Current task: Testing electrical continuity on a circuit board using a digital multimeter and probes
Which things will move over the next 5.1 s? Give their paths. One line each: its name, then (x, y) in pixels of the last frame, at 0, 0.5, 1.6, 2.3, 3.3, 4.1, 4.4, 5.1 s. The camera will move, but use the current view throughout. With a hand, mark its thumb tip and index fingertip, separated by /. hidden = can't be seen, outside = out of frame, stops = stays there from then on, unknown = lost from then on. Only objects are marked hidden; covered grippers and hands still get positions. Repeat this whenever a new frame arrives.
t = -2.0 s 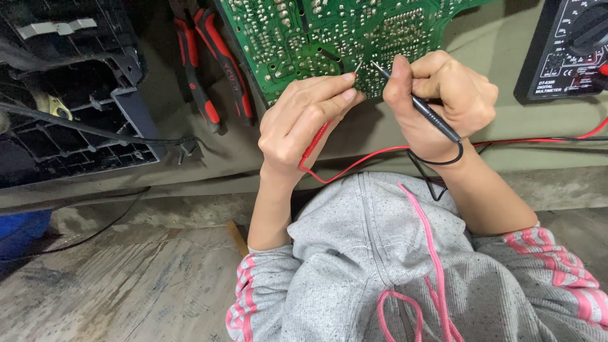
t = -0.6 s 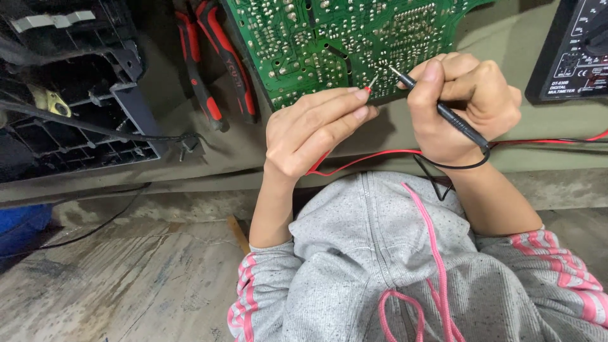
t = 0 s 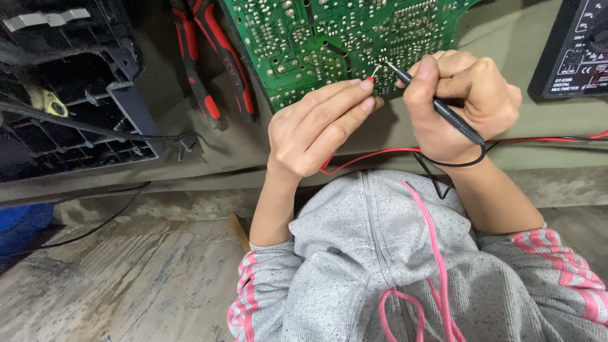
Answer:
red multimeter probe: (346, 124) (348, 123) (348, 124) (346, 125) (344, 125) (346, 126) (349, 132) (370, 158)
black multimeter probe: (438, 105) (436, 104) (435, 103) (434, 103) (433, 103) (433, 103) (437, 105) (453, 120)
left hand: (378, 104)/(369, 97) (366, 104)/(371, 97) (371, 98)/(373, 93) (369, 99)/(371, 92) (367, 98)/(370, 92) (367, 102)/(372, 93) (377, 104)/(379, 97) (409, 120)/(416, 125)
right hand: (423, 60)/(441, 99) (423, 59)/(441, 99) (426, 55)/(441, 103) (423, 56)/(443, 103) (422, 55)/(441, 102) (425, 55)/(441, 103) (428, 57)/(443, 103) (442, 64)/(449, 118)

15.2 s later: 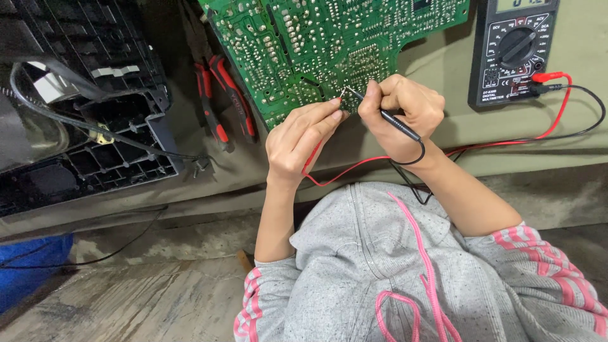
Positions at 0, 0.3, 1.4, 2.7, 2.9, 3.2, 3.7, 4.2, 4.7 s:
left hand: (341, 116)/(343, 114) (341, 116)/(343, 114) (331, 117)/(329, 111) (345, 113)/(338, 104) stops
right hand: (373, 79)/(388, 117) (372, 80)/(386, 118) (373, 75)/(394, 103) (372, 77)/(388, 107) stops

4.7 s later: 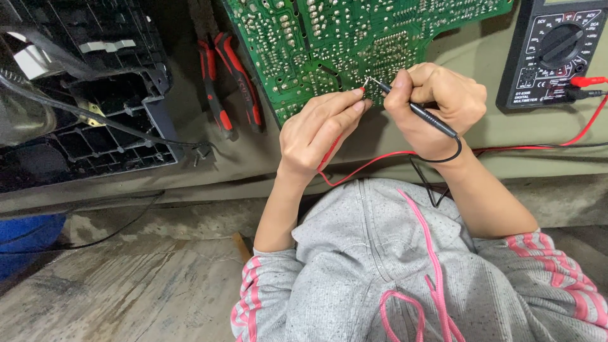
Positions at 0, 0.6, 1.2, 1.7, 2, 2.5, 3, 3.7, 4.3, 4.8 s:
left hand: (365, 109)/(360, 101) (364, 109)/(361, 101) (365, 109)/(361, 102) (364, 109)/(359, 103) (364, 110)/(359, 103) (364, 109)/(359, 103) (364, 109)/(359, 102) (364, 110)/(359, 102) (366, 118)/(361, 110) (358, 107)/(348, 104)

